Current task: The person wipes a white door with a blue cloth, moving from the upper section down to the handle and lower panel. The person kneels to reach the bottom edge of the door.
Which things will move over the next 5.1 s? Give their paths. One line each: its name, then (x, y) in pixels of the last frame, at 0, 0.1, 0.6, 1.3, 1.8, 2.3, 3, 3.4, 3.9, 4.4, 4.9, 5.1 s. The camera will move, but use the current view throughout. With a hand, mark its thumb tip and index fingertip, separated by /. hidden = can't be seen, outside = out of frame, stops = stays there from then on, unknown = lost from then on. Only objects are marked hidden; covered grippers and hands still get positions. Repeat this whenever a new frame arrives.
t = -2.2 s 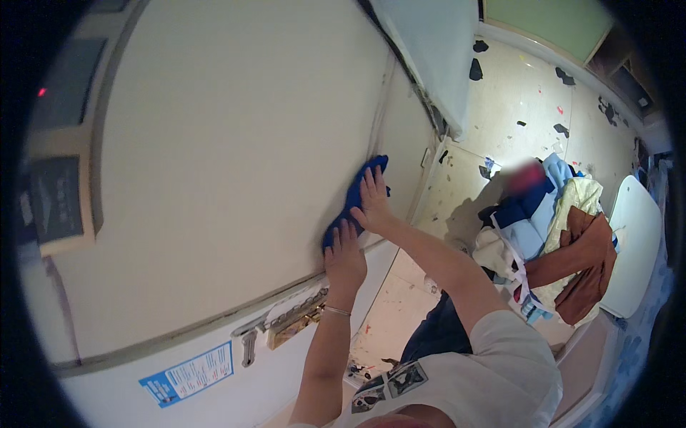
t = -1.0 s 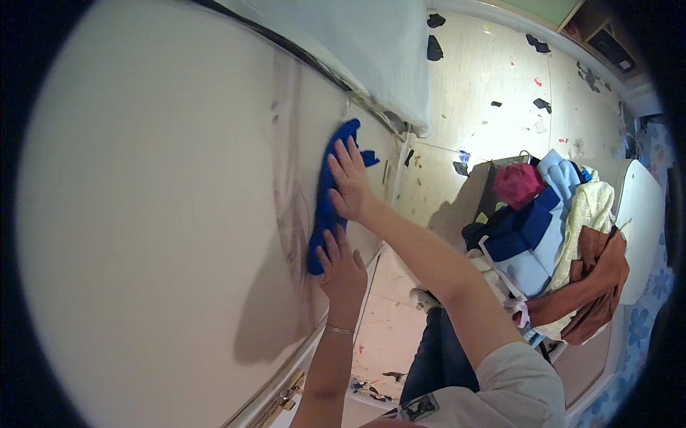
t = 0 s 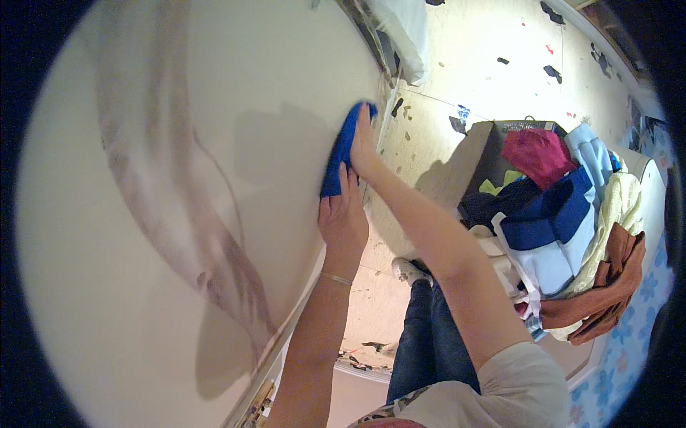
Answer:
blue cleaning cloth: (342, 151) (343, 168) (210, 261) (299, 250) (230, 322) (309, 259) (300, 186) (353, 188) (300, 229) (108, 365) hidden hidden
left hand: (359, 207)/(346, 170) (358, 220)/(345, 185) (315, 303)/(235, 314) (340, 286)/(298, 273) (331, 332)/(260, 349) (353, 293)/(309, 286) (344, 241)/(309, 229) (365, 227)/(350, 201) (335, 273)/(295, 255) (207, 396)/(137, 402) unknown
right hand: (349, 126)/(360, 105) (346, 149)/(359, 131) (199, 286)/(169, 211) (295, 241)/(307, 194) (240, 364)/(207, 356) (302, 261)/(318, 216) (282, 220)/(282, 160) (344, 175)/(355, 160) (291, 227)/(315, 183) (142, 390)/(74, 337) unknown

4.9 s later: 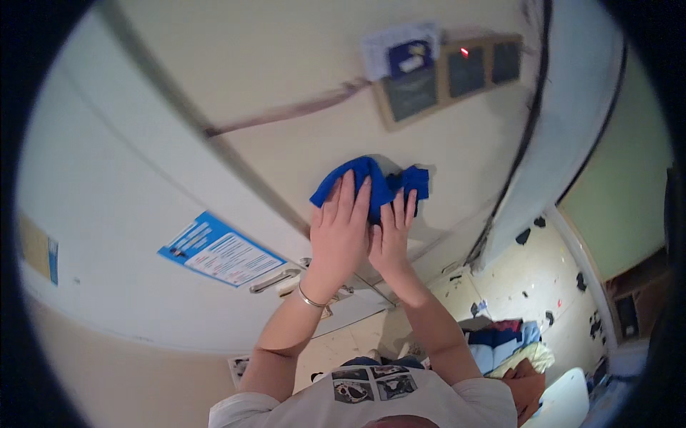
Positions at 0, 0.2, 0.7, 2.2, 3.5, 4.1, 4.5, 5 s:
blue cleaning cloth: (374, 187) (342, 171) (260, 210) (165, 221) (273, 305) (276, 304) (266, 299) (304, 287)
left hand: (362, 221)/(364, 183) (334, 202)/(332, 158) (259, 241)/(233, 211) (167, 238)/(136, 224) (278, 305)/(261, 313) (285, 307)/(269, 298) (281, 301)/(254, 294) (314, 306)/(290, 289)
right hand: (369, 226)/(383, 199) (330, 217)/(341, 184) (279, 248)/(272, 214) (193, 241)/(170, 209) (283, 311)/(265, 308) (292, 319)/(285, 304) (285, 317)/(275, 302) (318, 298)/(319, 280)

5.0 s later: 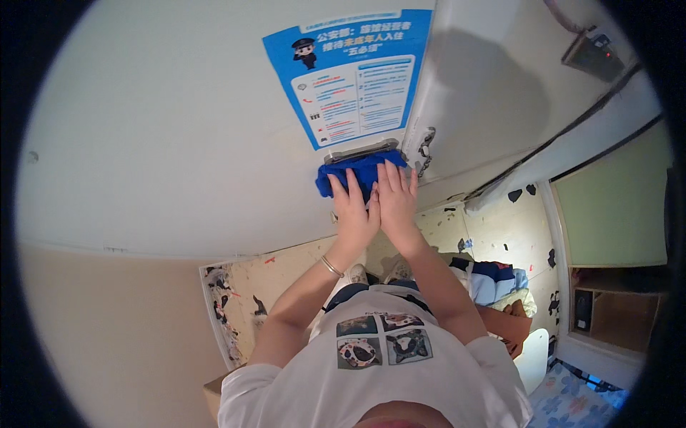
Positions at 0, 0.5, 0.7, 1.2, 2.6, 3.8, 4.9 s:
blue cleaning cloth: (362, 171) (318, 178) (295, 180) (343, 151) (361, 174) (361, 168) (350, 177)
left hand: (373, 195)/(346, 171) (323, 195)/(297, 173) (297, 189)/(267, 168) (334, 177)/(313, 147) (358, 205)/(352, 185) (360, 201)/(352, 176) (357, 196)/(378, 181)
right hand: (375, 187)/(382, 166) (337, 198)/(344, 178) (319, 205)/(317, 185) (346, 167)/(375, 139) (350, 197)/(353, 181) (357, 192)/(371, 163) (356, 191)/(365, 184)

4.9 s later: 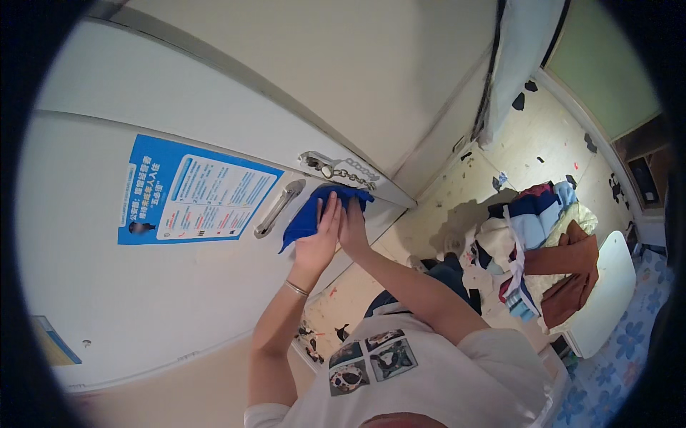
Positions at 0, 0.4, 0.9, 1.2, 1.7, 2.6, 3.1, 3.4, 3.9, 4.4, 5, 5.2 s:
blue cleaning cloth: (319, 210) (317, 206) (285, 220) (201, 237) (214, 239) (84, 279) (89, 326) (159, 304) (188, 283) (281, 254) (302, 229) (333, 225)
left hand: (330, 226)/(339, 202) (317, 225)/(317, 204) (297, 242)/(278, 230) (208, 251)/(172, 250) (228, 243)/(196, 250) (95, 283)/(68, 289) (97, 331)/(88, 347) (171, 305)/(156, 321) (191, 278)/(175, 303) (285, 254)/(267, 272) (303, 219)/(279, 248) (320, 227)/(316, 245)
right hand: (338, 215)/(345, 201) (323, 210)/(329, 193) (289, 253)/(276, 235) (227, 237)/(200, 218) (240, 242)/(217, 238) (122, 268)/(84, 264) (109, 340)/(88, 342) (176, 315)/(154, 319) (202, 269)/(182, 279) (312, 252)/(285, 252) (343, 234)/(334, 232) (351, 233)/(343, 235)

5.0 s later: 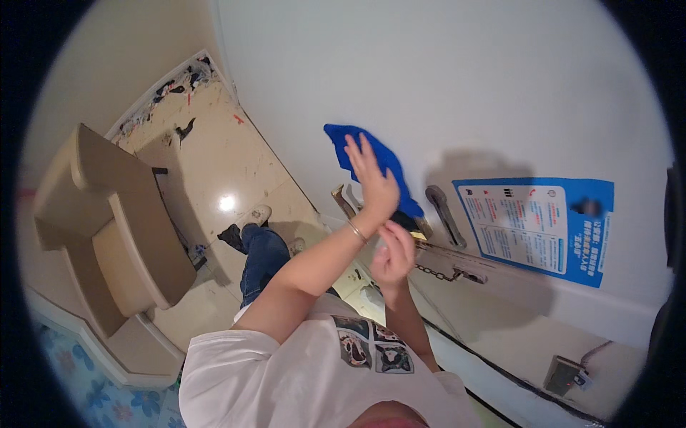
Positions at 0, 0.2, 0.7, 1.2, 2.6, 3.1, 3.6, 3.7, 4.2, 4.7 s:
blue cleaning cloth: (375, 168) (355, 181) (393, 134) (335, 147) (337, 96) (327, 96) (307, 52) (299, 86) outside (267, 41)
left hand: (383, 169)/(361, 133) (354, 166)/(333, 153) (415, 133)/(379, 91) (343, 129)/(317, 117) (338, 94)/(311, 63) (328, 89)/(301, 64) (305, 47)/(284, 24) (297, 84)/(280, 67) outside (267, 41)/(248, 31)
right hand: (382, 243)/(382, 228) (368, 234)/(367, 223) (397, 231)/(395, 217) (337, 181)/(340, 160) (338, 125)/(341, 99) (324, 134)/(334, 102) (312, 93)/(312, 57) (304, 110)/(299, 83) (281, 23)/outside (266, 63)/(266, 40)

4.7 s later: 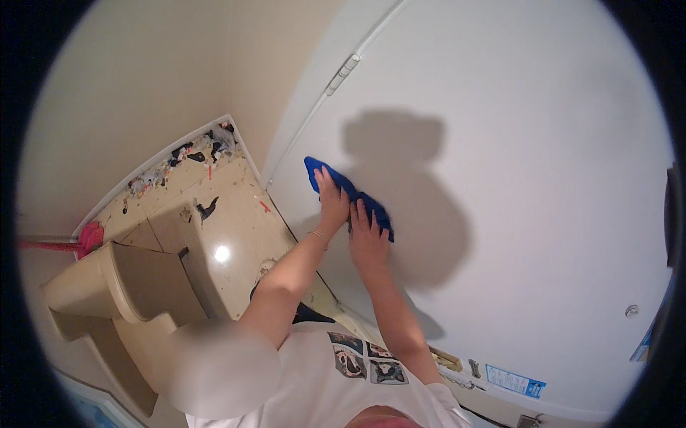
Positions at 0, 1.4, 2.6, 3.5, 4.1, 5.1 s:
blue cleaning cloth: (349, 196) (452, 73) (614, 61) (638, 291) (601, 366) (558, 351)
left hand: (343, 187)/(322, 167) (443, 83)/(437, 24) unknown
right hand: (352, 230)/(355, 204) (437, 126)/(475, 92) (579, 95)/(624, 74) (616, 305)/(640, 323) (592, 366)/(597, 388) (542, 355)/(560, 362)

